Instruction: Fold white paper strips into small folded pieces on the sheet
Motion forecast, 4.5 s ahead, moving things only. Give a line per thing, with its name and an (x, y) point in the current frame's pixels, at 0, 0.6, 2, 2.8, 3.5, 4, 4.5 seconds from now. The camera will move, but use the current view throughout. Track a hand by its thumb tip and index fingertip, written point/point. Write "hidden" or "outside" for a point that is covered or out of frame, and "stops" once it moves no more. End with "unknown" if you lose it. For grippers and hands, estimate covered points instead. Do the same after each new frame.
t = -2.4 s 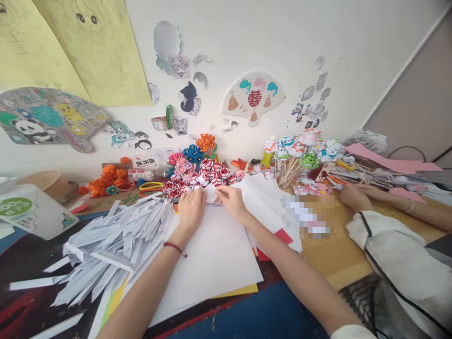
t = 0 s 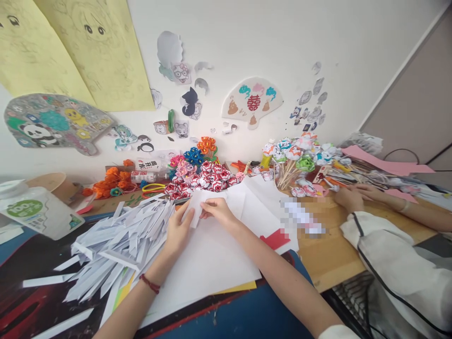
left hand: (194, 209)/(194, 197) (193, 218)/(196, 196) (189, 209)/(193, 204) (191, 210)/(195, 209) (190, 209)/(192, 209) stops

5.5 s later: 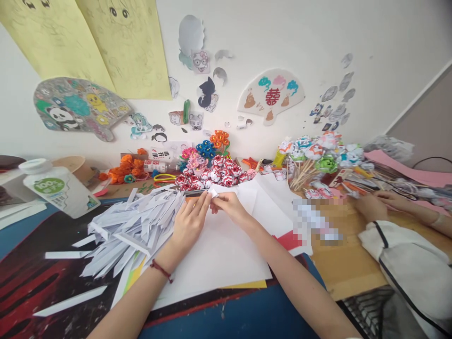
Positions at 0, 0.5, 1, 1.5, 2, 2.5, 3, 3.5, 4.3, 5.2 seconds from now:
small white paper strip: (212, 193) (212, 193) (206, 204) (205, 211) (205, 211) (204, 212) (206, 214) (210, 220) stops
left hand: (203, 210)/(212, 195) (206, 209)/(212, 193) (203, 198)/(204, 200) (206, 200)/(206, 201) (205, 200)/(206, 201) (204, 200)/(205, 201) (204, 200)/(205, 203) (210, 200)/(207, 211) stops

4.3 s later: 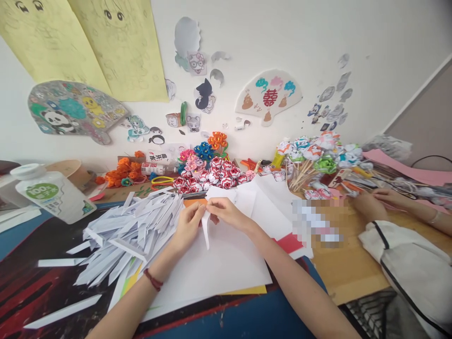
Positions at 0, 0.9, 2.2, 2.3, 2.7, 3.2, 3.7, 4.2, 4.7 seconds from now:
right hand: (206, 206)/(210, 214) (206, 203)/(208, 211) (266, 171)/(289, 156) (266, 170)/(290, 155) (265, 171)/(289, 155) (265, 171)/(289, 156) (263, 171)/(285, 157) (263, 171)/(286, 156) (257, 173)/(274, 158)

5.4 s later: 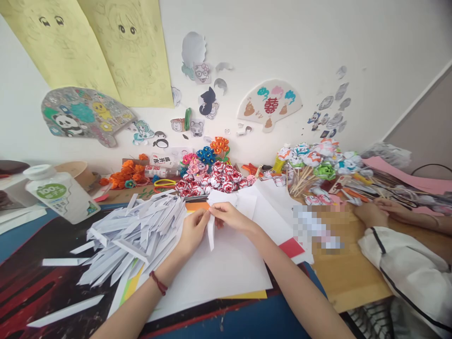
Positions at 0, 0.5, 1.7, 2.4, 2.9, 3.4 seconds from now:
small white paper strip: (211, 230) (209, 227) (213, 220) (217, 217) (210, 223) (209, 227)
right hand: (209, 208)/(214, 218) (208, 205)/(211, 216) (215, 200)/(216, 211) (219, 197)/(221, 207) (212, 200)/(215, 213) (208, 204)/(210, 211)

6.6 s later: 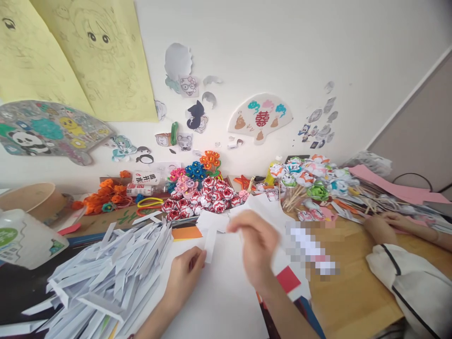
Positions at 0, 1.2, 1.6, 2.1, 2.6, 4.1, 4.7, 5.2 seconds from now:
small white paper strip: (210, 242) (206, 259) (202, 261) (201, 265) (208, 247) (208, 246) (203, 246) (202, 244)
left hand: (206, 252)/(203, 267) (202, 248)/(202, 259) (199, 247)/(200, 253) (198, 248)/(198, 258) (200, 252)/(200, 262) (202, 252)/(204, 260) (198, 250)/(199, 259) (197, 248)/(198, 259)
right hand: (222, 221)/(214, 215) (197, 241)/(201, 241) (196, 242)/(202, 244) (197, 243)/(206, 246) (210, 229)/(218, 236) (208, 230)/(213, 234) (208, 230)/(206, 239) (204, 235)/(195, 232)

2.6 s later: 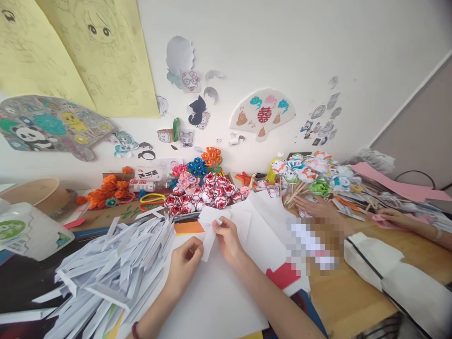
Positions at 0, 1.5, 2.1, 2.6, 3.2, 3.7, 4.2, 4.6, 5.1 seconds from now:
small white paper strip: (210, 241) (210, 240) (204, 239) (204, 238) (203, 239) (210, 234) (213, 229) (205, 234) (205, 232)
left hand: (202, 246)/(201, 255) (204, 246)/(205, 253) (200, 243)/(201, 252) (199, 242)/(200, 252) (198, 242)/(198, 252) (200, 249)/(200, 255) (197, 245)/(199, 250) (205, 247)/(202, 238) (205, 244)/(202, 237)
right hand: (211, 224)/(219, 231) (209, 224)/(214, 228) (210, 224)/(207, 233) (206, 229)/(197, 226) (204, 231)/(196, 229) (210, 223)/(204, 226) (216, 218)/(211, 219) (205, 227)/(201, 228) (205, 228)/(197, 226)

